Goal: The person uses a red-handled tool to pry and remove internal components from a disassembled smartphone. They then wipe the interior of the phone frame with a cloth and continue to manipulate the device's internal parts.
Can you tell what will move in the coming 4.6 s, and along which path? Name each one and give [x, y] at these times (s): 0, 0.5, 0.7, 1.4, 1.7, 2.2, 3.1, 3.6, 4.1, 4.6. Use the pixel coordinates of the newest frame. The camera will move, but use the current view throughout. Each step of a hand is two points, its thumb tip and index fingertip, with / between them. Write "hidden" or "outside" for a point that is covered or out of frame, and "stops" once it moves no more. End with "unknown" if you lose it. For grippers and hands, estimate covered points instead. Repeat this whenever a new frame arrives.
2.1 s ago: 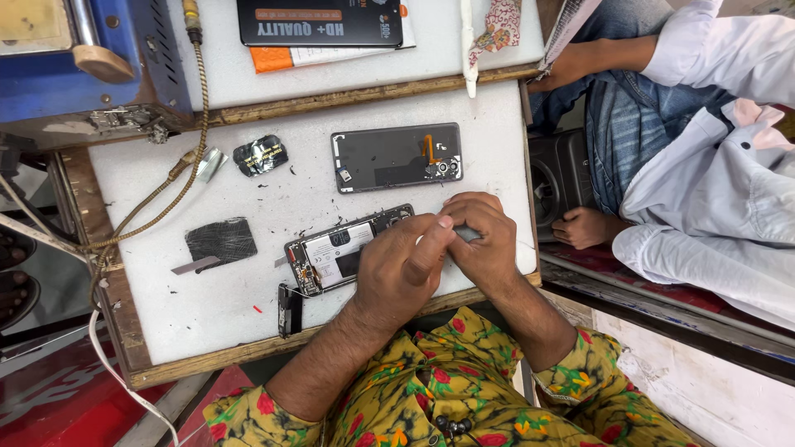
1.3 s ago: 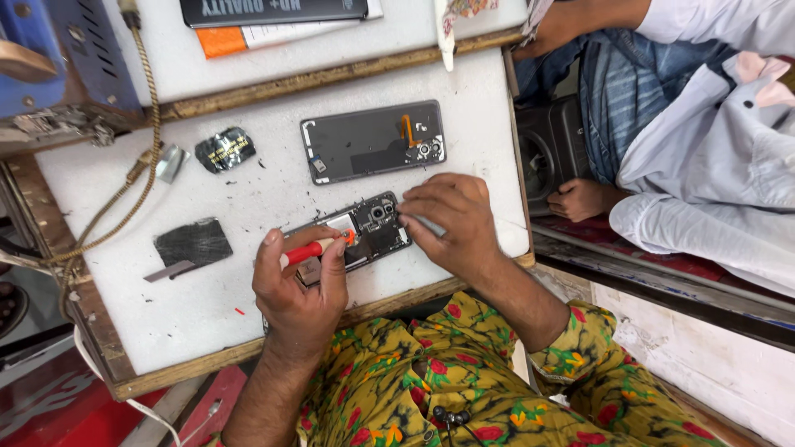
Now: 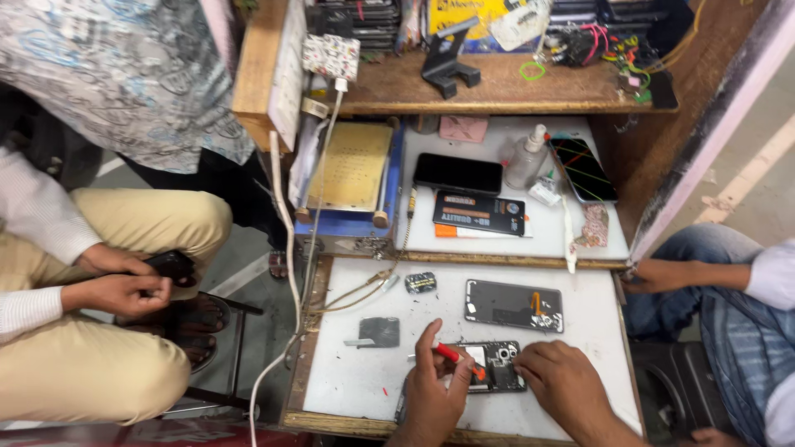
red-handled screwdriver: [457, 359] [455, 373] [470, 375] [459, 386] [460, 380] [469, 379] [509, 372] [520, 376] [546, 385] [499, 360]
left hand: [465, 363]/[435, 323] [471, 376]/[433, 347] [483, 382]/[452, 348] [474, 391]/[443, 359] [476, 388]/[444, 356] [484, 385]/[452, 353] [521, 379]/[499, 345] [531, 385]/[509, 348] [552, 398]/[542, 373] [512, 364]/[488, 344]
right hand: [519, 373]/[517, 362] [541, 371]/[541, 360] [541, 387]/[539, 376] [536, 402]/[534, 391] [547, 395]/[540, 383] [548, 407]/[540, 390] [546, 401]/[543, 383] [540, 405]/[547, 399] [540, 408]/[551, 401] [566, 380]/[564, 347]

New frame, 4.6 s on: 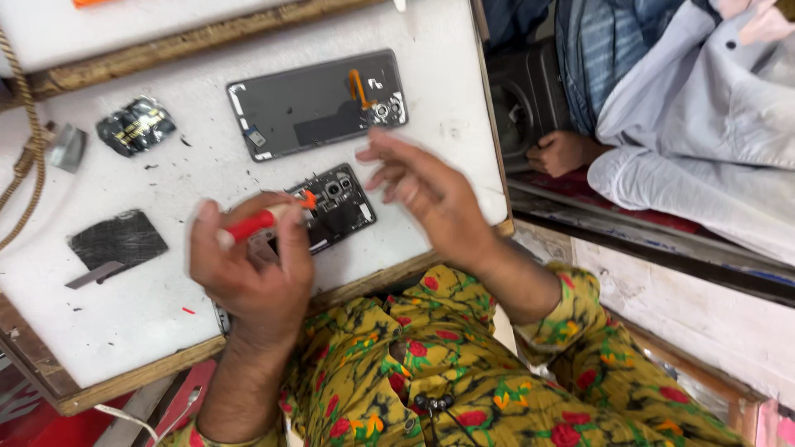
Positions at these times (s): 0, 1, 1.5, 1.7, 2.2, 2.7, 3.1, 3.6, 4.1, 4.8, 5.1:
red-handled screwdriver: [263, 220] [357, 224] [350, 202] [346, 210] [279, 218] [309, 260] [333, 275] [314, 248] [274, 248] [370, 220] [368, 201]
left hand: [296, 207]/[222, 211] [368, 234]/[380, 223] [359, 209]/[370, 195] [361, 224]/[367, 206] [299, 223]/[279, 178] [322, 263]/[304, 213] [323, 246]/[320, 230] [333, 260]/[298, 214] [300, 238]/[242, 228] [374, 224]/[382, 212] [373, 203]/[371, 175]
right hand: [381, 199]/[370, 143] [420, 199]/[403, 177] [377, 234]/[372, 206] [374, 234]/[367, 206] [395, 207]/[385, 181] [379, 211]/[363, 190] [383, 216]/[380, 212] [378, 208]/[369, 184] [371, 210]/[365, 186] [374, 213]/[370, 182] [376, 215]/[371, 186]

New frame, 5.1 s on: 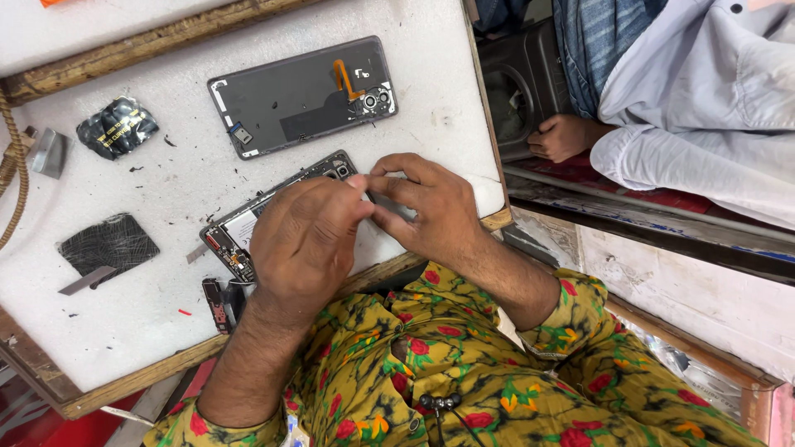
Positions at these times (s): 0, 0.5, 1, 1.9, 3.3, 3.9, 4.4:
red-handled screwdriver: [361, 199] [334, 193] [348, 201] [372, 215] [129, 314] [195, 214] [216, 142]
left hand: [368, 200]/[363, 172] [366, 211]/[395, 176] [363, 221]/[389, 185] [385, 235]/[410, 207] [137, 325]/[111, 291] [230, 212]/[134, 189] [246, 144]/[163, 87]
right hand: [372, 212]/[366, 183] [379, 207]/[372, 186] [378, 204]/[371, 183] [385, 206]/[390, 178] [495, 407]/[482, 402] [462, 406]/[452, 395] [433, 220]/[414, 216]

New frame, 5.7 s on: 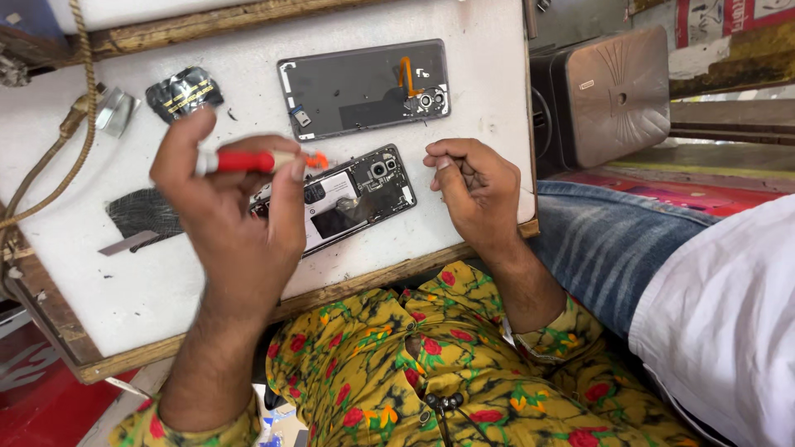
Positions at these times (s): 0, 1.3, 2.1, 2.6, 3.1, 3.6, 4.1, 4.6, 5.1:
red-handled screwdriver: [258, 161] [343, 193] [392, 224] [236, 324] [95, 226] [276, 56] [264, 36] [161, 135] [161, 135]
left hand: [294, 164]/[215, 129] [376, 195]/[322, 164] [403, 235]/[397, 235] [253, 299]/[197, 343] [111, 225]/outside [292, 75]/[242, 2] [273, 49]/[263, 16] [169, 216]/[123, 188] [262, 299]/[221, 269]
right hand: [443, 161]/[434, 150] [411, 199]/[409, 174] [407, 216]/[403, 201] [273, 258]/[263, 242] [457, 153]/[443, 141] [445, 162]/[429, 153] [447, 160]/[431, 148] [444, 163]/[430, 153] [323, 115]/[323, 101]

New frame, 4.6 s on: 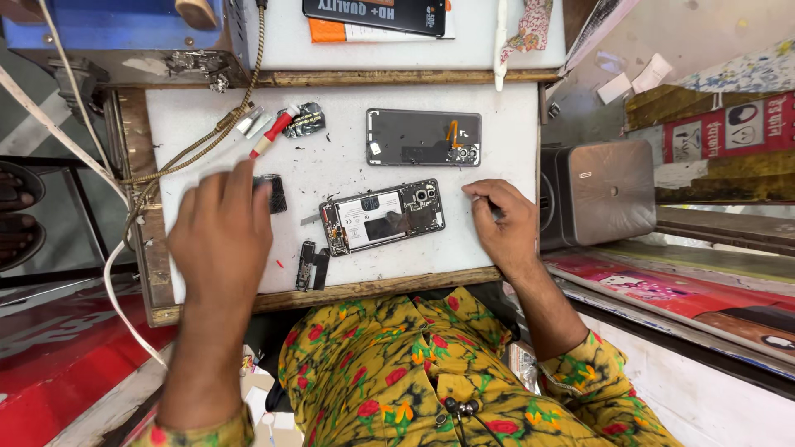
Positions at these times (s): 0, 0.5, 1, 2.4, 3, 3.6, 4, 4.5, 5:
opened smartphone frame: [383, 216] [383, 216] [383, 216] [383, 216] [387, 210] [437, 256] [380, 207] [399, 186] [375, 206]
small black phone speaker module: [312, 267] [307, 263] [300, 266] [323, 256] hidden hidden hidden hidden [303, 211]
left hand: [269, 193]/[249, 165] [313, 279]/[290, 245] [293, 277]/[288, 254] [317, 244]/[308, 216] [386, 248]/[388, 196] [413, 304]/[368, 260] [334, 229]/[374, 207] [335, 204]/[380, 199] [310, 223]/[301, 193]
right hand: [478, 195]/[468, 185] [393, 143]/[395, 133] [406, 103]/[413, 98] [472, 202]/[455, 177] [473, 195]/[454, 161] [556, 205]/[537, 169] [463, 192]/[444, 150] [415, 198]/[399, 194] [393, 214]/[378, 215]

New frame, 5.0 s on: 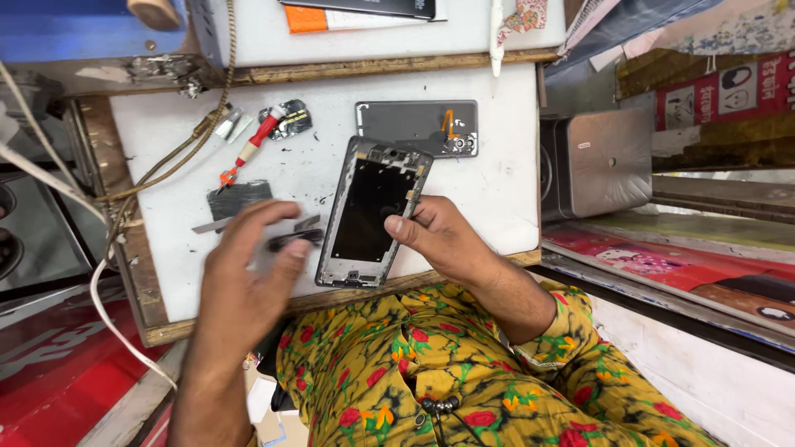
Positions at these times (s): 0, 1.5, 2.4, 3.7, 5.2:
opened smartphone frame: [371, 214] [356, 218] [332, 207] [208, 243] [263, 198]
left hand: [305, 242]/[292, 209] [342, 229]/[335, 214] [317, 221]/[314, 208] [202, 280]/[176, 259] [247, 228]/[239, 217]
right hand: [392, 223]/[375, 223] [389, 235]/[389, 229] [362, 269]/[372, 268] [324, 307]/[307, 246] [357, 260]/[363, 260]

